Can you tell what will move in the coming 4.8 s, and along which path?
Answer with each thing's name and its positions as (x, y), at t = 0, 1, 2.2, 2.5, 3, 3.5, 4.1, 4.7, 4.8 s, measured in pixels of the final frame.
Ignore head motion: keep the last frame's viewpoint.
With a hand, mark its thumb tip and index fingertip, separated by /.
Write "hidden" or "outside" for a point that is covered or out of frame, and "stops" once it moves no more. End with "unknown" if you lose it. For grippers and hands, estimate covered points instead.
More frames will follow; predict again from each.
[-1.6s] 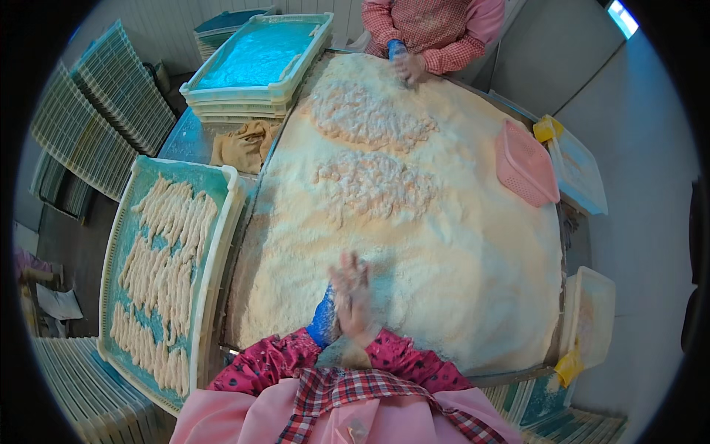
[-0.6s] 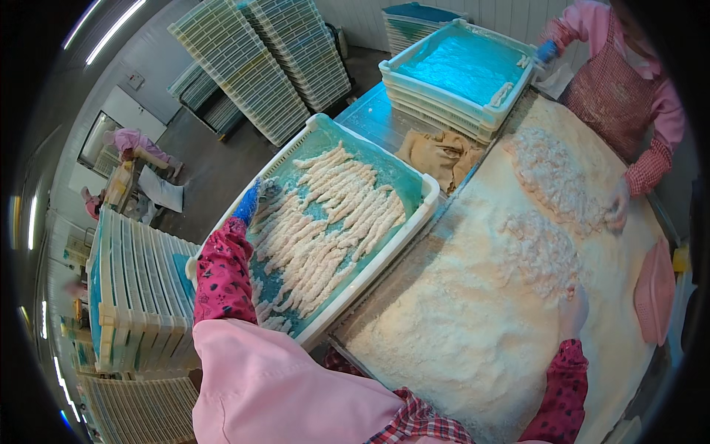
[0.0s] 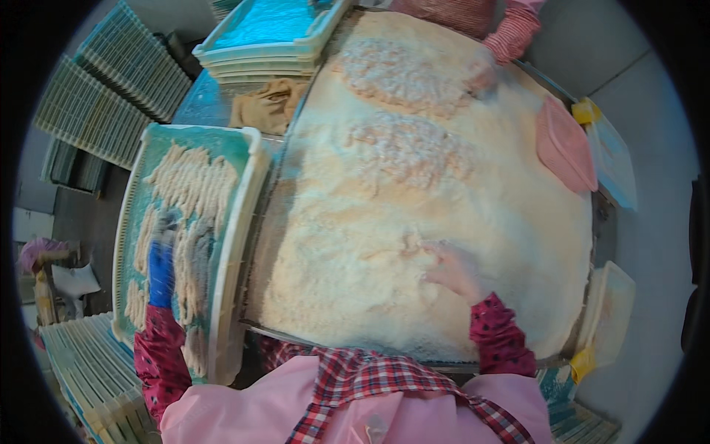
breaded chicken strips: hidden hidden (370, 254) (177, 157) (156, 167) hidden hidden hidden hidden
left hand: (178, 236)/(172, 214) (378, 265)/(381, 233) (351, 225)/(373, 218) (164, 155)/(176, 155) (148, 153)/(157, 153) (157, 192)/(154, 178) (376, 288)/(390, 278) (362, 288)/(374, 281) (340, 274)/(349, 264)
right hand: (422, 280)/(424, 247) (432, 281)/(435, 266) (417, 203)/(426, 184) (441, 187)/(446, 179) (445, 184)/(448, 177) (452, 227)/(451, 214) (463, 267)/(466, 257) (385, 262)/(382, 254) (408, 262)/(406, 250)

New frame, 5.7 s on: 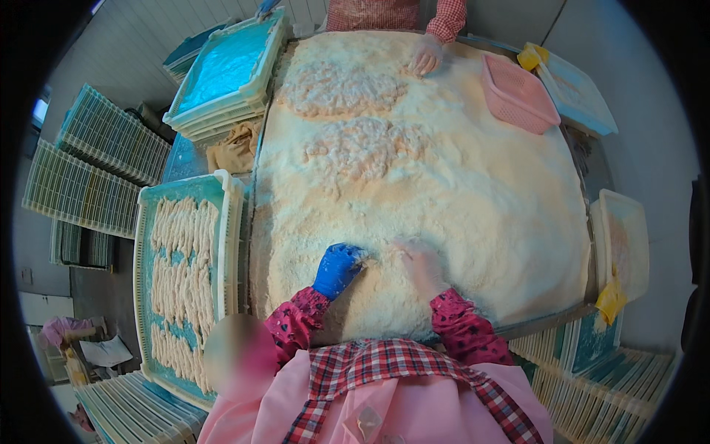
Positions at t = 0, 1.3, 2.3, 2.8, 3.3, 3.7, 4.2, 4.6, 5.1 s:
breaded chicken strips: (369, 261) hidden (297, 278) (270, 284) (273, 287) (292, 268) (348, 224) (348, 221) (343, 234)
left hand: (363, 269)/(369, 252) (333, 259)/(345, 243) (281, 270)/(289, 260) (255, 272)/(261, 260) (255, 276)/(264, 263) (272, 260)/(284, 244) (355, 237)/(361, 216) (354, 234)/(353, 212) (356, 270)/(357, 227)
right hand: (406, 255)/(400, 242) (334, 277)/(324, 248) (423, 261)/(418, 252) (387, 227)/(386, 220) (327, 274)/(325, 268) (338, 223)/(335, 217) (343, 268)/(344, 226) (342, 255)/(358, 206) (350, 292)/(367, 231)

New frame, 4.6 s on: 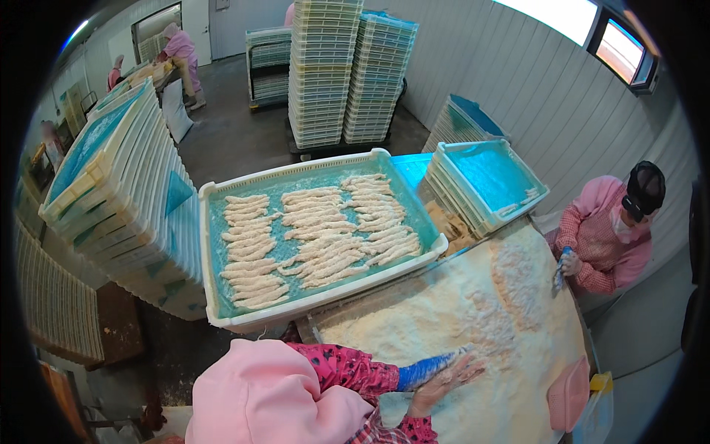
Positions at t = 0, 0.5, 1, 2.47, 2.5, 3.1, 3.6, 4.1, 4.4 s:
breaded chicken strips: (457, 356) (458, 362) (459, 365) (391, 220) (377, 190) (349, 169) hidden hidden hidden
left hand: (442, 363)/(455, 352) (440, 384)/(460, 366) (428, 402)/(465, 370) (389, 207)/(398, 208) (377, 180)/(387, 185) (349, 178)/(356, 164) (336, 182)/(340, 173) (235, 192)/(247, 186) (211, 203)/(221, 193)
right hand: (445, 369)/(476, 359) (427, 389)/(464, 374) (428, 398)/(465, 377) (454, 394)/(469, 377) (453, 395)/(467, 378) (454, 401)/(461, 388) (447, 398)/(448, 385) (449, 408)/(447, 399) (446, 411)/(448, 398)

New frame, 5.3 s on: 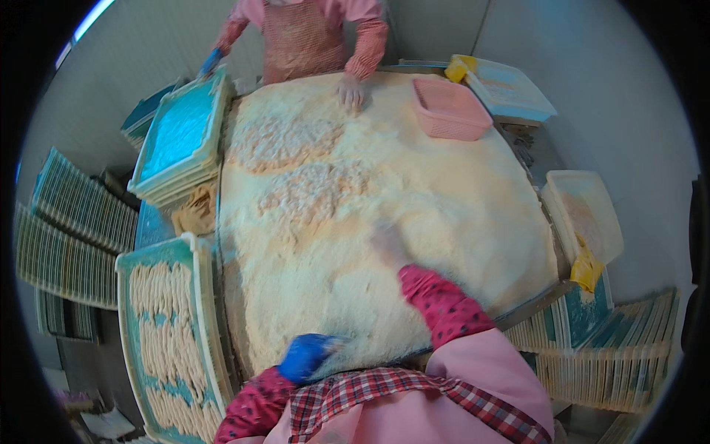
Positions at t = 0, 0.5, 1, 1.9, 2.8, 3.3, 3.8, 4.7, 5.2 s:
left hand: (332, 357)/(341, 349) (412, 306)/(426, 293) (462, 219)/(463, 209) (413, 327)/(418, 304) (319, 323)/(312, 297) (410, 349)/(420, 326) (294, 295)/(292, 276) (459, 262)/(455, 246) (590, 285)/(591, 274)
right hand: (368, 244)/(370, 229) (510, 232)/(513, 222) (483, 235)/(488, 228) (435, 280)/(443, 269) (464, 271)/(486, 260) (447, 235)/(466, 229) (358, 303)/(350, 264) (589, 294)/(585, 289) (597, 282)/(599, 274)

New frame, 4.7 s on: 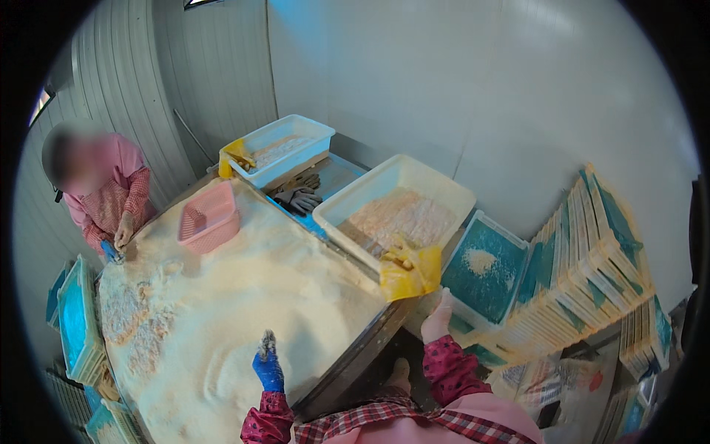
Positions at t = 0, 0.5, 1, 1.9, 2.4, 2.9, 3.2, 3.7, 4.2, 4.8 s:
heap of raw chicken strips: (406, 221) (406, 221) (406, 221) (406, 221) (406, 221) (406, 221) (406, 221) (386, 249) (404, 249) (398, 252)
yellow rubber glove: (424, 270) (414, 261) (417, 239) (448, 297) hidden hidden hidden hidden hidden hidden
yellow rubber glove: (396, 275) (396, 275) (396, 275) (397, 276) (397, 263) (372, 231) (360, 231) hidden hidden hidden
left hand: (276, 345)/(266, 334) (427, 288)/(420, 278) (469, 254)/(469, 246) (403, 311)/(391, 292) (417, 252)/(415, 257) (392, 217)/(391, 207) (370, 216)/(357, 212) (332, 228)/(327, 235) (402, 236)/(396, 229) (377, 241)/(370, 243)
right hand: (441, 291)/(437, 288) (437, 278)/(435, 268) (417, 253)/(412, 246) (421, 285)/(421, 264) (415, 277)/(415, 274) (385, 256)/(379, 248) (394, 251)/(383, 248) (384, 198)/(374, 193) (424, 225)/(403, 226) (409, 204)/(395, 207)

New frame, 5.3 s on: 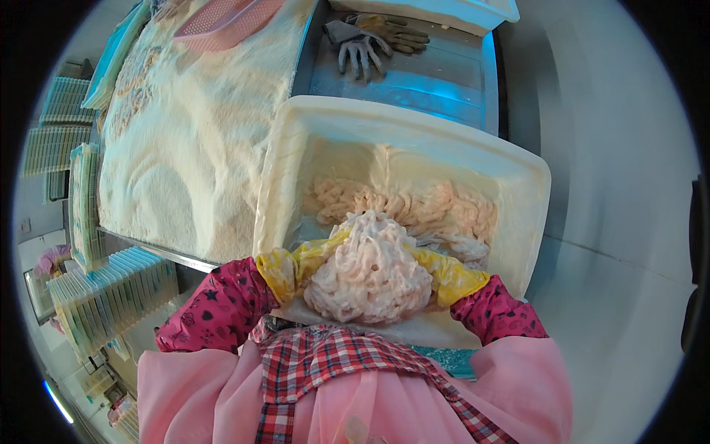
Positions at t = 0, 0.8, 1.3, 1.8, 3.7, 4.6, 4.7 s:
heap of raw chicken strips: (368, 270) (377, 252) (419, 234) (197, 166) (142, 130) stops
left hand: (346, 249)/(362, 243) (322, 242)/(348, 207) (350, 227)/(373, 182) (146, 230)/(151, 195) (362, 289)/(380, 277) (219, 214)/(226, 207) (201, 212)/(206, 204)
right hand: (408, 279)/(393, 256) (404, 287)/(411, 249) (437, 268)/(453, 234) (248, 181)/(250, 164) (433, 308)/(438, 302) (242, 182)/(258, 170) (223, 172)/(235, 158)

